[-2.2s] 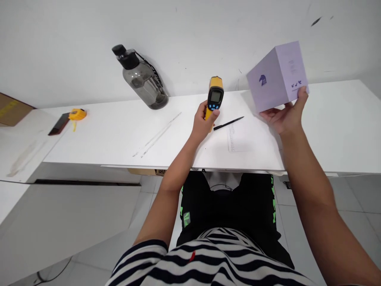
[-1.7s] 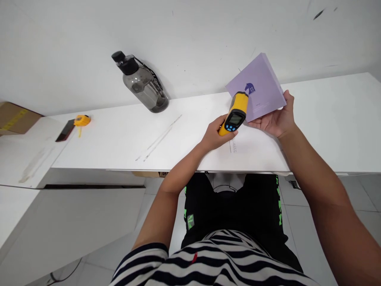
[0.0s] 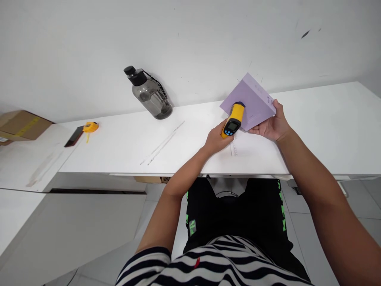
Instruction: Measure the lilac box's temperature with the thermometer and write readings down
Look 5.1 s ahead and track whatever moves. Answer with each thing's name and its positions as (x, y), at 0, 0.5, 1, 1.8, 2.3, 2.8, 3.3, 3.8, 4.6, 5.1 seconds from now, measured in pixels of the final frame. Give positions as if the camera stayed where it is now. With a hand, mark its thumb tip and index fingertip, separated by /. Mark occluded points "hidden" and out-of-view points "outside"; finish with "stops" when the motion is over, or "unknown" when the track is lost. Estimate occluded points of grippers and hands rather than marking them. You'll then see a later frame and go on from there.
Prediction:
lilac box: (249, 101) (248, 103) (247, 103) (247, 101) (246, 102) (247, 102) (246, 102) (245, 103) (279, 81) (269, 93)
yellow infrared thermometer: (235, 120) (233, 122) (233, 122) (232, 121) (231, 120) (231, 121) (232, 121) (232, 121) (210, 113) (207, 113)
left hand: (232, 136)/(232, 122) (234, 134)/(229, 118) (232, 134)/(230, 123) (231, 133)/(229, 123) (230, 133)/(228, 123) (230, 133)/(228, 123) (230, 134)/(228, 124) (230, 133)/(229, 123) (219, 121)/(203, 110) (213, 123)/(201, 110)
right hand: (276, 98)/(251, 106) (273, 99)/(251, 105) (272, 99)/(251, 105) (272, 100)/(251, 106) (272, 100)/(250, 107) (272, 99)/(250, 109) (271, 100)/(250, 109) (271, 101)/(249, 108) (305, 91)/(285, 93) (295, 95)/(274, 97)

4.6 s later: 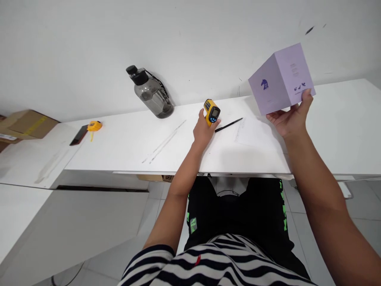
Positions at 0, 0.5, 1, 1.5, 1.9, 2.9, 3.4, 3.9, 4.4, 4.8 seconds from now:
lilac box: (281, 79) (271, 92) (261, 97) (272, 98) stops
yellow infrared thermometer: (211, 112) (208, 112) (210, 116) (210, 118) (213, 118) (220, 120) stops
black pen: (229, 125) (229, 125) (229, 125) (229, 125) (229, 125) (231, 130) (245, 134) (249, 128) stops
left hand: (220, 120)/(204, 109) (214, 122)/(202, 109) (212, 127)/(206, 117) (212, 127)/(207, 120) (213, 127)/(208, 120) (222, 131)/(215, 122) stops
right hand: (308, 89)/(287, 91) (297, 94)/(276, 95) (274, 101)/(275, 96) (263, 117)/(278, 95) (228, 131)/(226, 125) (237, 127)/(239, 118) (231, 129)/(230, 132) (231, 130)/(237, 139) (231, 132)/(236, 140) (233, 131)/(241, 138)

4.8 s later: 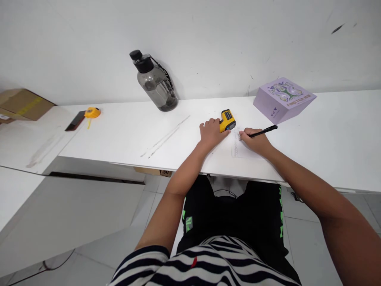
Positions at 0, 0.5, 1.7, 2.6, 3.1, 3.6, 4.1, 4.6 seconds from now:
lilac box: (283, 100) (283, 100) (283, 100) (283, 100) (281, 100) (282, 101) (294, 86) (281, 93)
yellow infrared thermometer: (227, 121) (228, 121) (228, 121) (226, 120) (226, 121) (226, 120) (226, 119) (227, 106)
black pen: (260, 133) (260, 132) (264, 132) (235, 135) stops
left hand: (229, 130)/(221, 123) (229, 130)/(221, 123) (229, 131)/(220, 123) (229, 130)/(218, 122) (229, 129)/(219, 122) (230, 129)/(219, 123) (229, 127)/(219, 122) (231, 120)/(226, 115)
right hand: (239, 133)/(248, 141) (240, 133)/(246, 141) (243, 130)/(247, 139) (251, 124)/(247, 117) (269, 120)/(317, 89) (278, 112)/(307, 94) (322, 97)/(286, 89) (309, 98)/(275, 98)

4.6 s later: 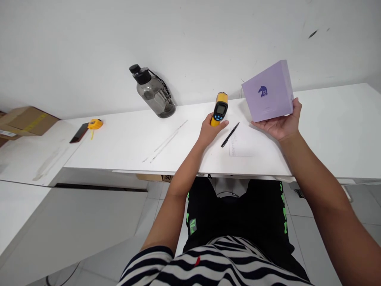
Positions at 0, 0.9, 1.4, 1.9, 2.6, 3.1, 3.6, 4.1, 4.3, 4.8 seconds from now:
lilac box: (268, 92) (256, 99) (254, 101) (254, 101) (255, 101) (271, 92) (267, 94) (273, 92) (274, 99) (272, 98)
yellow infrared thermometer: (220, 108) (236, 120) (236, 121) (236, 120) (236, 119) (218, 119) stops
left hand: (225, 120)/(220, 116) (233, 133)/(233, 124) (232, 134)/(233, 122) (232, 134)/(233, 122) (233, 133)/(233, 121) (220, 130)/(212, 123) (220, 131)/(212, 123) (221, 129)/(213, 123) stops
right hand: (293, 95)/(264, 97) (281, 98)/(259, 102) (279, 99)/(258, 102) (279, 99)/(259, 102) (279, 99)/(259, 102) (297, 96)/(276, 102) (294, 95)/(273, 104) (278, 102)/(296, 93) (264, 114)/(290, 92) (263, 116)/(287, 94)

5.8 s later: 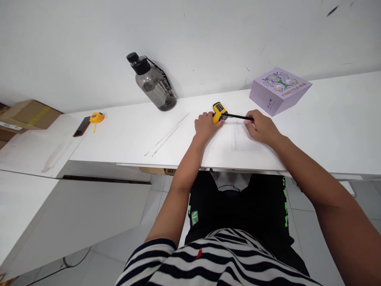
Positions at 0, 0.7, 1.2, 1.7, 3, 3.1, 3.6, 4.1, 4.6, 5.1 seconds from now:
black pen: (239, 117) (260, 127) (257, 124) (257, 123) (257, 124) (257, 124) (257, 123) (257, 130) (242, 132) (243, 136)
right hand: (244, 123)/(244, 119) (236, 126)/(239, 129) (237, 127)/(241, 135) (236, 127)/(241, 135) (238, 127)/(244, 134) (238, 126)/(243, 134) (237, 127)/(244, 134) (245, 122)/(244, 121) (251, 124)/(245, 116) (269, 104)/(266, 99)

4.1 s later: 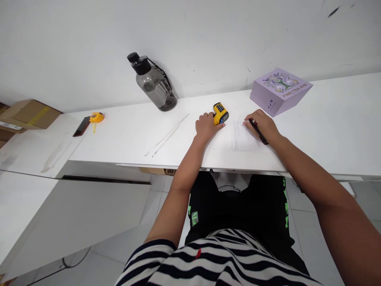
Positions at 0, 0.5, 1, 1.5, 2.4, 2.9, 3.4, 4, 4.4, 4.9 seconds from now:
lilac box: (279, 91) (279, 91) (279, 91) (278, 90) (268, 91) (267, 95) stops
yellow infrared thermometer: (220, 114) (223, 114) (223, 114) (223, 114) (243, 119) stops
black pen: (258, 131) (243, 133) (244, 136) stops
left hand: (224, 125)/(215, 118) (223, 126)/(216, 116) (223, 125)/(216, 118) (222, 126)/(217, 117) (238, 130)/(235, 115) (236, 133)/(237, 117) stops
right hand: (246, 122)/(245, 122) (252, 124)/(245, 117) (270, 105)/(267, 100) (269, 108)/(312, 79) (294, 87)/(266, 95) (291, 90)/(272, 96) stops

